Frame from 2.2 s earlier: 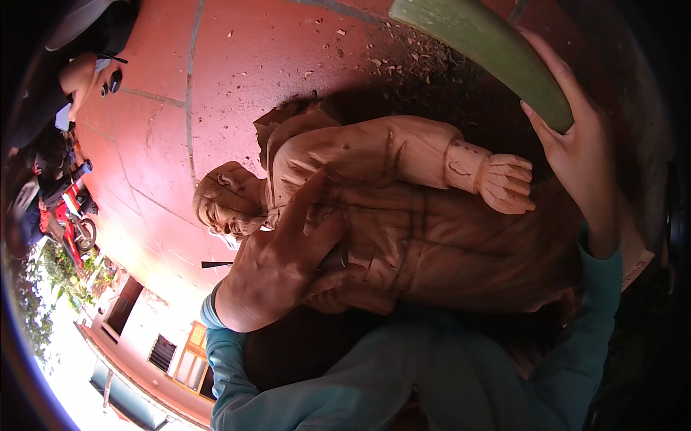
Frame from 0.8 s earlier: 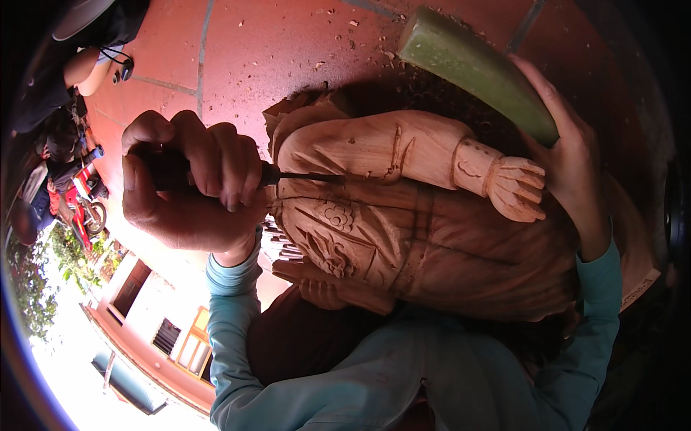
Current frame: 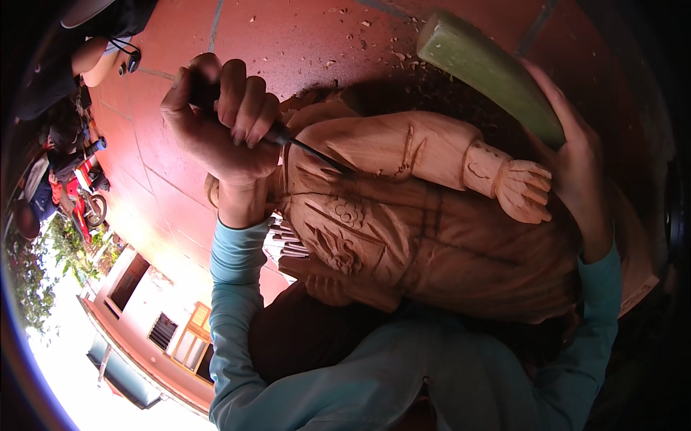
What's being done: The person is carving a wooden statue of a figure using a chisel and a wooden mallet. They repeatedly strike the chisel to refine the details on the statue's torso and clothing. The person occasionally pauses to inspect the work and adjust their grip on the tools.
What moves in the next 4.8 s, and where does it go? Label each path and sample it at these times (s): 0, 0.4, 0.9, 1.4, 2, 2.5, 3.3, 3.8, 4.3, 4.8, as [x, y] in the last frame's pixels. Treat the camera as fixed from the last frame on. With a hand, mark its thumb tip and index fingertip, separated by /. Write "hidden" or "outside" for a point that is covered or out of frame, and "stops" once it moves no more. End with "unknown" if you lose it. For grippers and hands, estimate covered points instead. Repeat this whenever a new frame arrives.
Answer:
dark-handled chisel: [272, 130] [249, 136] [256, 135] [268, 127] [255, 135] [268, 137] [246, 160] [267, 153] [259, 169] [256, 174]
green club-shaped mallet: [497, 75] [500, 75] [501, 71] [505, 59] [522, 57] [517, 58] [523, 51] [523, 52] [516, 49] [525, 53]
left hand: [176, 73]/[209, 69] [149, 98]/[183, 79] [159, 79]/[195, 55] [191, 64]/[230, 32] [156, 96]/[180, 66] [175, 69]/[218, 27] [137, 122]/[166, 88] [160, 91]/[193, 32] [145, 139]/[159, 96] [134, 140]/[159, 81]
right hand: [532, 122]/[530, 66] [535, 121]/[533, 66] [535, 120]/[534, 64] [533, 109]/[541, 56] [542, 107]/[554, 57] [540, 109]/[551, 57] [541, 98]/[552, 48] [541, 99]/[552, 50] [535, 99]/[550, 46] [540, 103]/[555, 50]

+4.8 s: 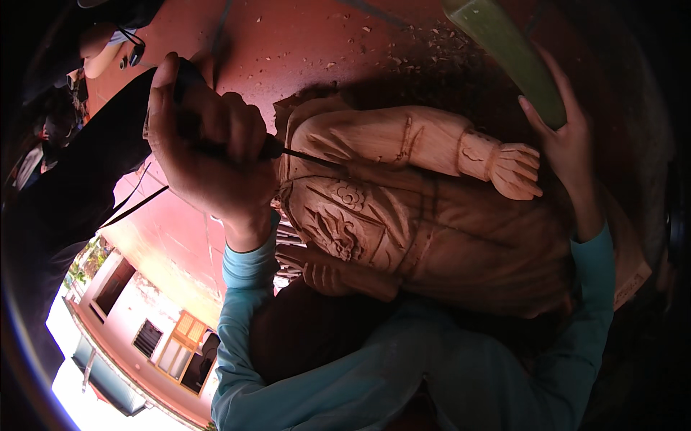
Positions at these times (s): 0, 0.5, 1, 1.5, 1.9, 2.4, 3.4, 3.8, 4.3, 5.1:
dark-handled chisel: [266, 145] [222, 150] [299, 249] [297, 203] [213, 127] [304, 89] [314, 93] [324, 97] [357, 97] [338, 94]
green club-shaped mallet: [512, 54] [516, 55] [526, 57] stops
left hand: [152, 99]/[184, 49] [109, 129]/[140, 86] [343, 261]/[330, 210] [323, 228]/[308, 201] [119, 47]/[170, 39] outside [299, 8]/[337, 5] [321, 16]/[358, 16] [377, 25]/[406, 34] [347, 13]/[375, 18]
right hand: [526, 99]/[539, 50] [530, 96]/[541, 48] [536, 98]/[547, 54] stops

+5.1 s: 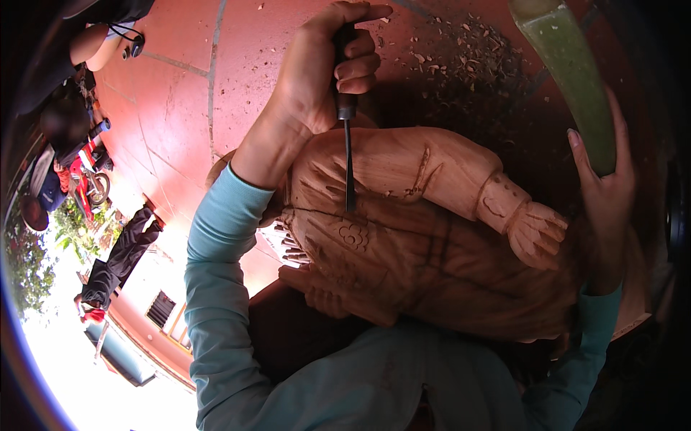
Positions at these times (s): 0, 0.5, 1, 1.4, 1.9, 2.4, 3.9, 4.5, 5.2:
dark-handled chisel: [347, 107] [364, 109] [344, 91] [261, 134] [262, 170] [258, 178] [262, 173] [261, 176] [265, 165]
green club-shaped mallet: [572, 80] [573, 81] [576, 75] [574, 79] [570, 73] [563, 73] [72, 144] [80, 120] [475, 41]
left hand: [356, 7]/[393, 12] [388, 29]/[422, 37] [342, 3]/[370, 4] [163, 61]/[194, 45] [137, 113]/[182, 44] [143, 120]/[176, 75] [160, 109]/[196, 75] [153, 119]/[182, 92] [153, 99]/[184, 51]
right hand: [580, 131]/[598, 85] [580, 133]/[601, 88] [581, 128]/[599, 84] [581, 129]/[600, 84] [578, 126]/[595, 79] [575, 124]/[593, 73] [368, 65]/[164, 70] [364, 56]/[163, 23] [516, 106]/[515, 25]

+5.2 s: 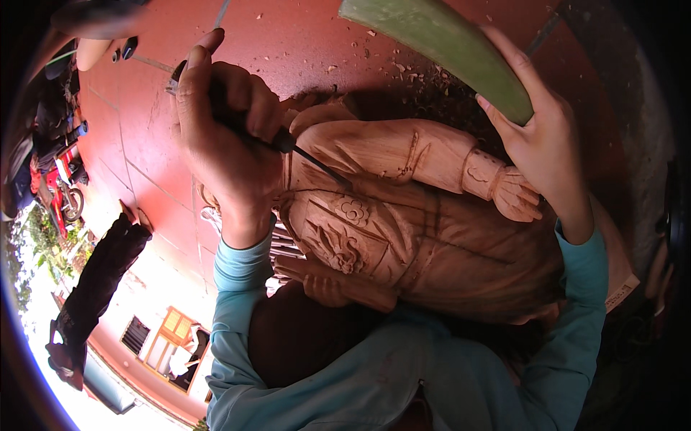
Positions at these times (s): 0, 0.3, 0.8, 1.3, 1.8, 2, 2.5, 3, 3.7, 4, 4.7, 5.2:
dark-handled chisel: [280, 139] [285, 143] [280, 159] [271, 163] [254, 160] [271, 165] [270, 150] [279, 168] [286, 124] [294, 111] [314, 99] [311, 98]
green club-shaped mallet: [453, 45] [452, 45] [470, 48] [475, 53] [475, 49] [472, 50] [475, 50] [474, 49] [474, 51] [472, 49] [485, 55] [490, 61]
left hand: [186, 64]/[221, 29] [196, 68]/[228, 30] [171, 97]/[205, 142] [154, 107]/[194, 142] [138, 115]/[178, 145] [152, 114]/[189, 104] [165, 103]/[202, 149] [163, 116]/[195, 92] [209, 46]/[239, 10] [243, 32]/[275, 12] [302, 25]/[331, 22] [292, 21]/[322, 16]
right hand: [486, 95]/[484, 31] [481, 95]/[484, 33] [486, 90]/[489, 25] [487, 94]/[490, 28] [485, 94]/[493, 31] [484, 95]/[491, 33] [485, 95]/[490, 32] [486, 95]/[491, 35] [485, 98]/[492, 39] [483, 96]/[490, 38] [492, 82]/[493, 21] [493, 90]/[499, 30]

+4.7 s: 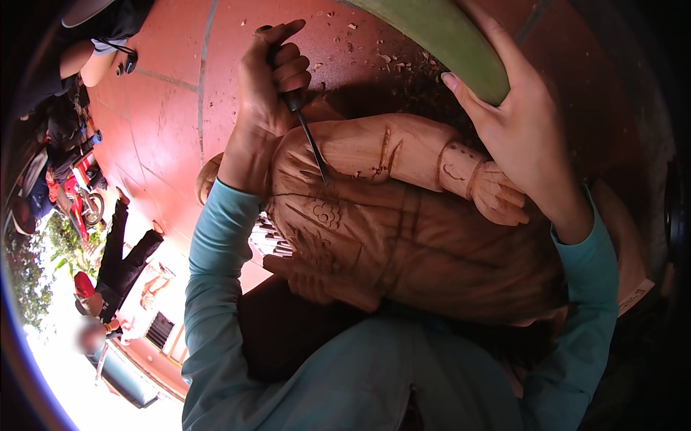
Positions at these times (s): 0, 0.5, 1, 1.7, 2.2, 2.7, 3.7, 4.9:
dark-handled chisel: [293, 101] [288, 102] [306, 101] [183, 133] [287, 235] [257, 258] [220, 168] [373, 277]
green club-shaped mallet: [447, 34] [457, 40] [458, 41] [458, 37] [453, 35] [463, 33] [455, 10] [573, 287]
left hand: [271, 31]/[300, 23] [259, 29]/[288, 19] [292, 24]/[323, 18] [212, 113]/[241, 89] [324, 265]/[322, 236] [294, 280]/[289, 255] [134, 136]/[155, 108] [412, 345]/[406, 343]
right hand: [460, 64]/outside [465, 74]/[463, 3] [465, 81]/[466, 11] [465, 73]/outside [462, 71]/outside [462, 80]/[468, 17] [465, 81]/[472, 21] [544, 158]/[579, 171]

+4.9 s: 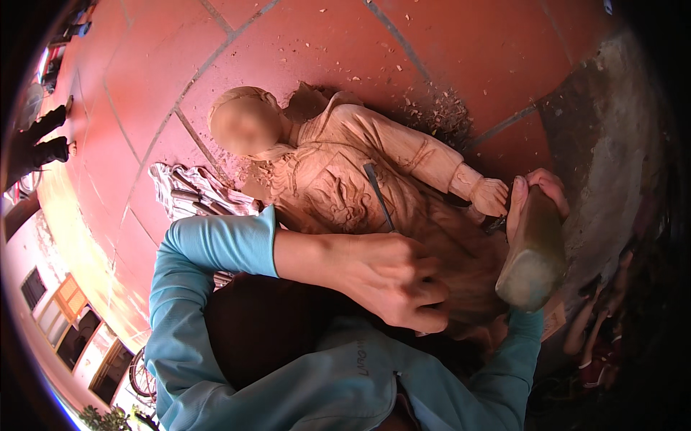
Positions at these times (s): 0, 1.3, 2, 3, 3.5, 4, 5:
dark-handled chisel: [395, 237] [384, 227] [398, 228] [390, 218] [395, 230] [391, 220] [389, 212]
green club-shaped mallet: [536, 246] [489, 288] [512, 295] [499, 280] [517, 287] [494, 279] [492, 275]
left hand: [420, 306]/[423, 298] [436, 289]/[414, 283] [448, 297]/[437, 286] [426, 288]/[431, 278] [459, 288]/[429, 284] [454, 275]/[431, 274] [452, 257]/[433, 259]
right hand: [518, 177]/[540, 177] [519, 213]/[529, 244] [527, 209]/[542, 237] [516, 201]/[527, 225] [520, 218]/[537, 246] [515, 204]/[528, 231] [510, 198]/[526, 221]

